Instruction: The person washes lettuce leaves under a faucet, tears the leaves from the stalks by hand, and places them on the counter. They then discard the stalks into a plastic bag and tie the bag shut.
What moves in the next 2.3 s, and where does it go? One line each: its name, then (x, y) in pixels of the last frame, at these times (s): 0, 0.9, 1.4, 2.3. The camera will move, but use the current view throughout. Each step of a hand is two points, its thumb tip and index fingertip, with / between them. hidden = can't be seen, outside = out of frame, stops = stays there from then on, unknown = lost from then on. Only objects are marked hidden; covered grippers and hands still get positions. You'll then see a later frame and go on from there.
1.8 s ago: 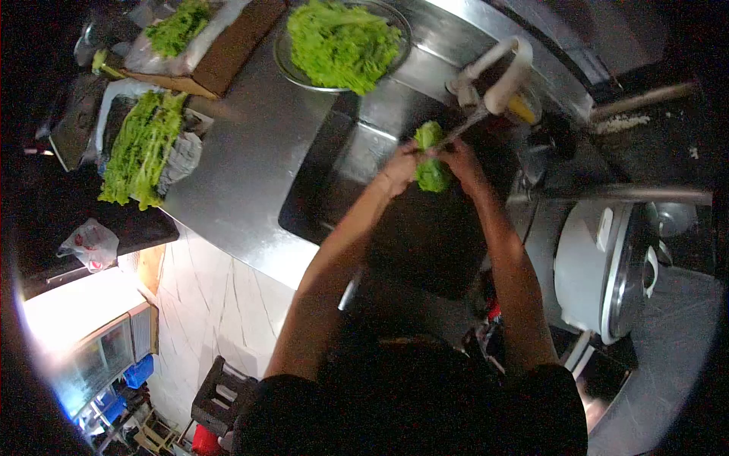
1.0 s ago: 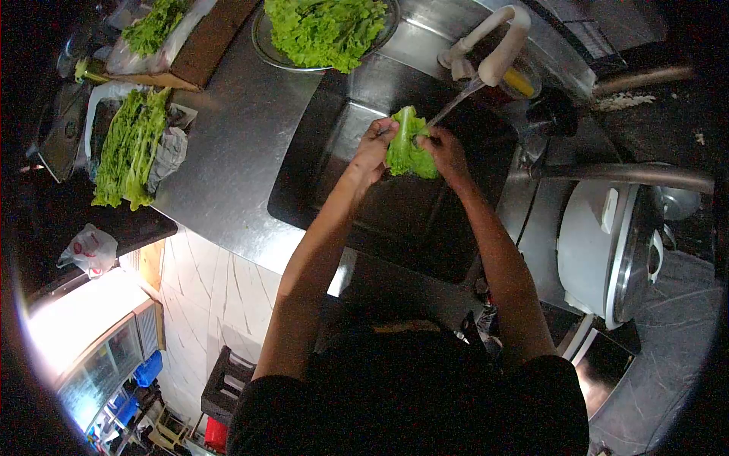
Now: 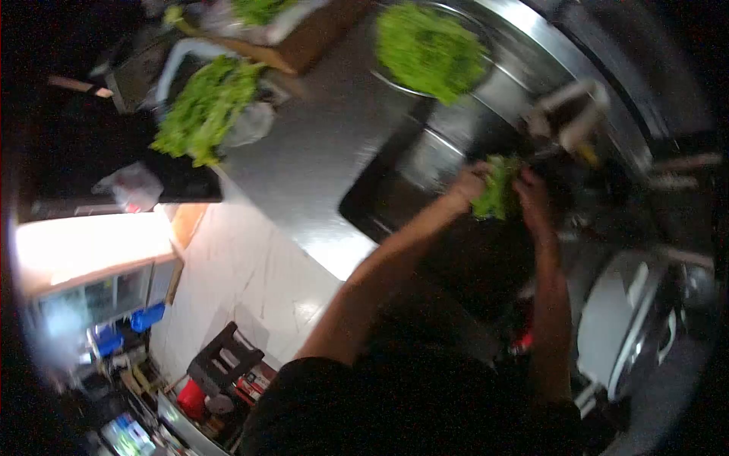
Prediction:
left hand: (484, 178)/(491, 167) (478, 161)/(482, 165) (495, 170)/(495, 171) (475, 188)/(480, 168)
right hand: (514, 178)/(513, 168) (503, 184)/(499, 180) (499, 184)/(498, 174) (506, 177)/(501, 173)

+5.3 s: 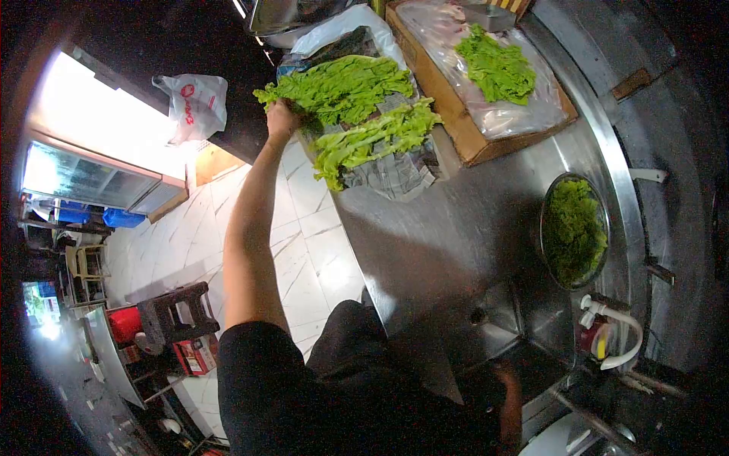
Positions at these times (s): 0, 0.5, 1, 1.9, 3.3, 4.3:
slender lettuce stalk: (325, 93) (334, 90) (481, 256) (434, 194) (483, 280) (418, 214)
left hand: (300, 108)/(286, 99) (318, 30)/(316, 37) (457, 145)/(459, 143) (379, 158)/(404, 103) (394, 137)/(388, 115) (443, 107)/(463, 122)
right hand: (501, 356)/(504, 349) (496, 337)/(510, 322) (529, 292)/(545, 264) (444, 235)/(465, 193) (498, 234)/(495, 221) (491, 226)/(490, 215)

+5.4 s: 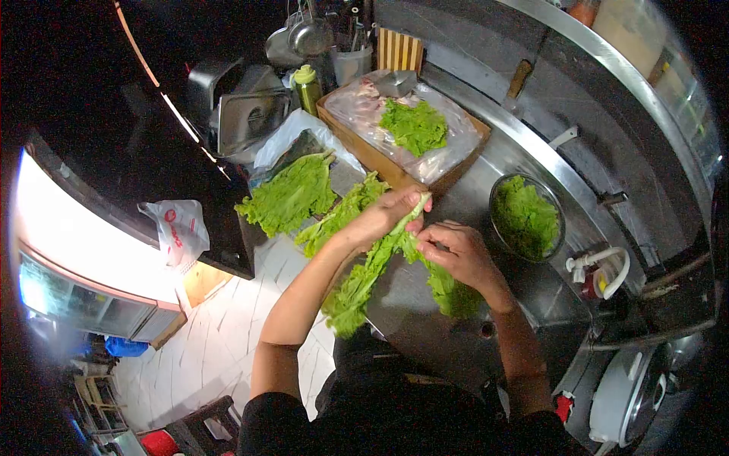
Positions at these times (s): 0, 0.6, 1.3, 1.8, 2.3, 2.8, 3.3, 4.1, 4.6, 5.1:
slender lettuce stalk: (370, 268) (369, 248) (400, 248) (413, 227) (418, 248) (420, 248) (375, 248) (407, 249) (382, 269) (385, 224)
torn lettuce leaf: (449, 285) (423, 295) (516, 317) hidden hidden hidden hidden hidden hidden hidden
torn lettuce leaf: hidden hidden hidden hidden hidden hidden (434, 278) (428, 288) (423, 297) hidden
torn lettuce leaf: hidden hidden hidden hidden hidden hidden hidden hidden (443, 269) (414, 308)
left hand: (419, 192)/(428, 207) (367, 158)/(378, 167) (397, 155)/(413, 165) (400, 158)/(414, 164) (390, 160)/(399, 160) (402, 164)/(410, 157) (375, 161)/(381, 165) (408, 184)/(416, 190) (407, 186)/(410, 198) (376, 170)/(377, 176)
right hand: (423, 244)/(427, 237) (428, 252)/(433, 245) (552, 371)/(568, 364) (515, 397)/(509, 388) (425, 222)/(433, 222) (420, 214)/(414, 219) (452, 232)/(450, 240) (418, 233)/(419, 226) (429, 241)/(428, 233) (445, 250)/(451, 242)

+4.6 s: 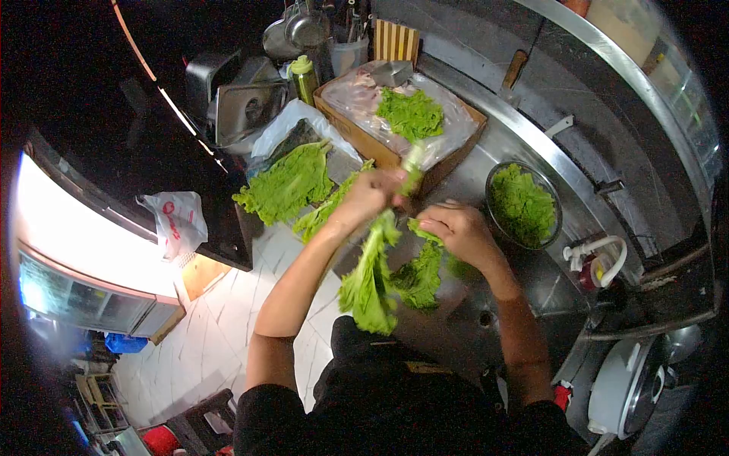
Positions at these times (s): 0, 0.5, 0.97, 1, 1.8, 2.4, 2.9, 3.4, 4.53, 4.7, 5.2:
slender lettuce stalk: (378, 251) (381, 206) (381, 208) (380, 207) (380, 227) (394, 206) (399, 215) (369, 244) (384, 209) (384, 236) (362, 206)
torn lettuce leaf: (439, 245) (410, 284) (410, 284) (410, 284) hidden hidden hidden hidden hidden hidden hidden
torn lettuce leaf: hidden hidden hidden hidden hidden hidden hidden hidden hidden (402, 226) (423, 260)
left hand: (402, 169)/(406, 181) (372, 152)/(373, 159) (400, 160)/(390, 150) (399, 159)/(391, 151) (388, 157)/(389, 153) (398, 147)/(391, 139) (398, 172)/(395, 169) (398, 195)/(408, 197) (387, 184)/(384, 191) (392, 185)/(392, 198) (360, 168)/(359, 178)
right hand: (425, 223)/(424, 216) (442, 236)/(448, 228) (383, 213)/(398, 210) (384, 213)/(399, 211) (437, 229)/(439, 233) (397, 242)/(411, 235) (404, 252)/(414, 243) (437, 222)/(438, 216) (409, 223)/(415, 216) (413, 218)/(416, 213) (425, 252)/(429, 253)

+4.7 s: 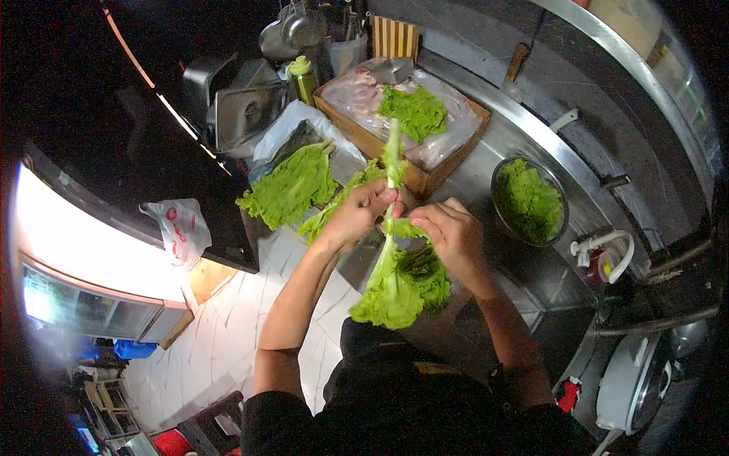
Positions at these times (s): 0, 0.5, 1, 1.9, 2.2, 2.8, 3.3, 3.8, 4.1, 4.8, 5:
slender lettuce stalk: (390, 239) (367, 210) (391, 216) (386, 199) (378, 201) (334, 195) (294, 185) hidden hidden hidden hidden
large leafy lettuce stalk: (289, 186) (289, 186) (289, 186) (289, 186) (289, 186) (289, 186) (289, 186) (289, 186) (289, 186) (287, 178) (251, 166)
torn lettuce leaf: (408, 229) (429, 259) hidden hidden hidden hidden hidden hidden hidden hidden hidden
left hand: (396, 188)/(397, 201) (363, 171)/(363, 181) (399, 191)/(392, 172) (398, 184)/(403, 163) (373, 182)/(391, 166) (338, 181)/(334, 170) (303, 175)/(299, 172) (328, 171)/(329, 163) (330, 153)/(326, 148) (317, 146)/(311, 136) (286, 128)/(282, 117)
right hand: (419, 221)/(422, 215) (432, 251)/(435, 253) (405, 235)/(410, 227) (407, 240)/(411, 229) (420, 238)/(420, 231) (435, 264)/(441, 256) (449, 265)/(454, 254) (448, 275)/(462, 260) (445, 274)/(454, 257) (446, 272)/(448, 258) (443, 265)/(445, 251)

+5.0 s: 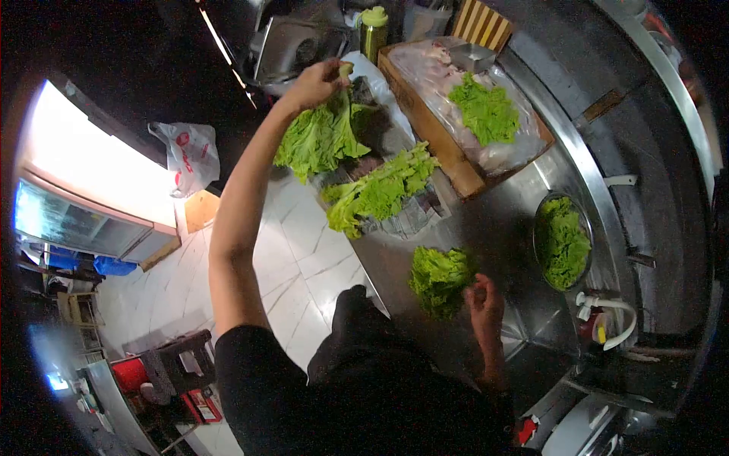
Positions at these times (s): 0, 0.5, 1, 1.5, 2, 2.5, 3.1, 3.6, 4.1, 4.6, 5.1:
large leafy lettuce stalk: (322, 131) (528, 298) (540, 336) (543, 330) (547, 322) (490, 305) (449, 296) (474, 269) (499, 263) (516, 288) (540, 308)
torn lettuce leaf: hidden hidden hidden hidden hidden hidden (476, 285) (452, 279) hidden hidden hidden
left hand: (351, 81)/(348, 66) (500, 129)/(500, 113) (544, 172)/(534, 152) (537, 184)/(525, 164) (541, 215)/(525, 186) (493, 239)/(475, 219) (479, 232)/(465, 227) (474, 159)/(464, 164) (507, 170)/(481, 159) (512, 146)/(482, 154) (523, 207)/(512, 178)
right hand: (472, 285)/(478, 272) (528, 231)/(530, 209) (546, 243)/(549, 238) (538, 240)/(552, 231) (537, 229)/(547, 224) (504, 249)/(507, 243) (502, 252)/(494, 254) (487, 261)/(491, 254) (456, 249)/(485, 233) (516, 231)/(507, 215) (522, 231)/(508, 216)

